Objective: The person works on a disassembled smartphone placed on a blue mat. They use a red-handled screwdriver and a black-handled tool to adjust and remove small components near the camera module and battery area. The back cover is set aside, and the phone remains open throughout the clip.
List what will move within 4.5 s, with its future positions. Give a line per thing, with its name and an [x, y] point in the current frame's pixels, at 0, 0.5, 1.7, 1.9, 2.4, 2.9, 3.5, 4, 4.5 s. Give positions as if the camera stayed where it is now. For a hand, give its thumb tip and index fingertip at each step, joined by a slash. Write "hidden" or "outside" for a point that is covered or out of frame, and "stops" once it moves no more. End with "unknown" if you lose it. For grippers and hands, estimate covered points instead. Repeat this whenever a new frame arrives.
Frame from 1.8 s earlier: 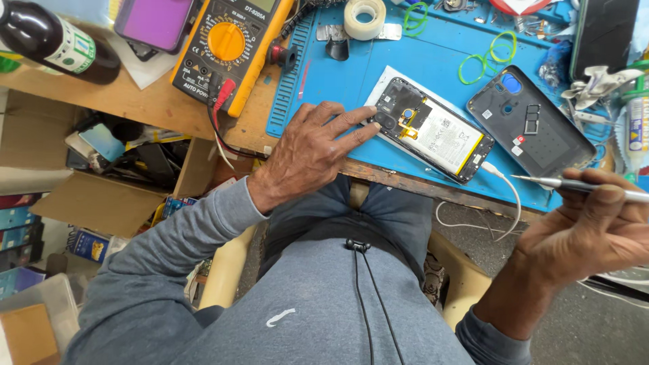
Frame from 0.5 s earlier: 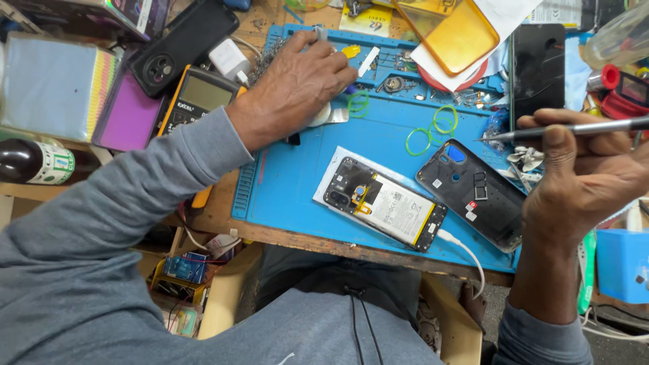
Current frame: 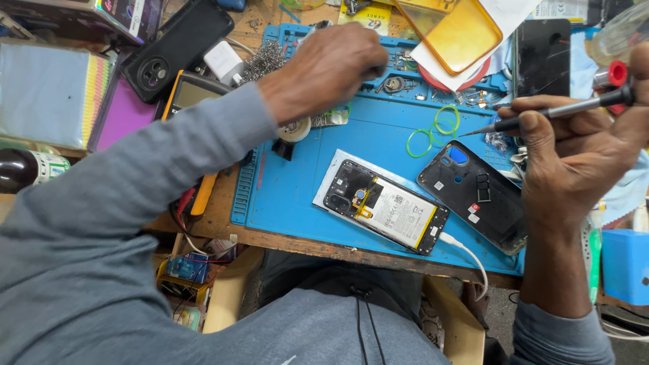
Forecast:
black and silver precision screwdriver: [550, 113] [550, 119] [447, 101] [432, 106] [434, 109] [420, 128] stops
left hand: [368, 68]/[371, 69] [391, 72]/[387, 70] [338, 122]/[347, 115] [312, 167]/[324, 150] [313, 192]/[325, 169] [347, 203]/[346, 169] [349, 202]/[346, 165] stops
right hand: [532, 129]/[581, 94] [534, 135]/[621, 91] [435, 100]/[478, 70] [419, 105]/[455, 74] [420, 106]/[460, 75] [413, 126]/[445, 91] [407, 125]/[444, 92] [409, 127]/[445, 92] [411, 126]/[450, 89]

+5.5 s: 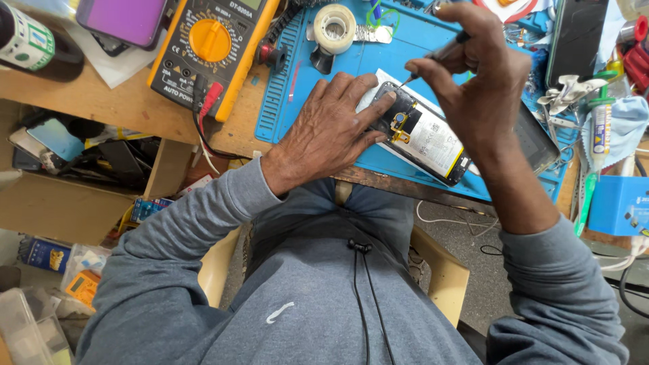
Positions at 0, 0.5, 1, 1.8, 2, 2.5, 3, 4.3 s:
black and silver precision screwdriver: [436, 58] [485, 57] [543, 147] [508, 177] [506, 172] [520, 160] [434, 17] [409, 53]
left hand: [381, 141]/[391, 94] [379, 132]/[388, 93] [391, 83]/[397, 76] [388, 85]/[389, 75] [386, 85]/[394, 72] [400, 83]/[392, 66] [382, 126]/[388, 91] [372, 147]/[379, 74]
right hand: [416, 62]/[446, 13] [467, 68]/[535, 14] [529, 145]/[626, 122] [508, 175]/[583, 151] [504, 173]/[580, 150] [509, 158]/[599, 131] [430, 43]/[445, 17] [407, 87]/[410, 80]

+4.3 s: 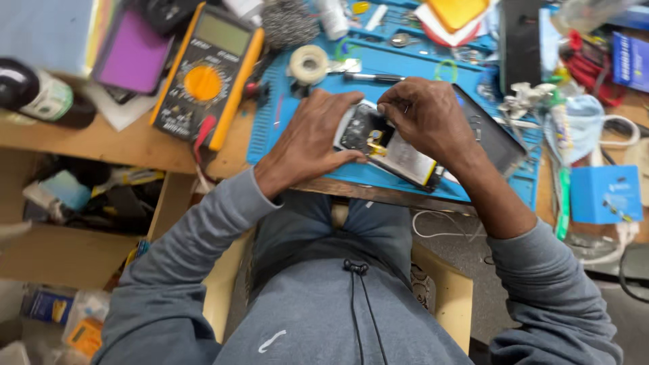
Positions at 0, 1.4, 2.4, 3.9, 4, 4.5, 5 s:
left hand: [360, 162]/[357, 97] [360, 169]/[358, 110] [358, 175]/[348, 131] [353, 165]/[346, 127] [353, 165]/[346, 128] [355, 171]/[348, 132] [354, 173]/[348, 133]
right hand: [385, 106]/[387, 100] [410, 67]/[419, 68] [386, 38]/[364, 37] [398, 36]/[386, 30] [408, 42]/[393, 36] [399, 41]/[377, 37] [410, 30]/[393, 26]

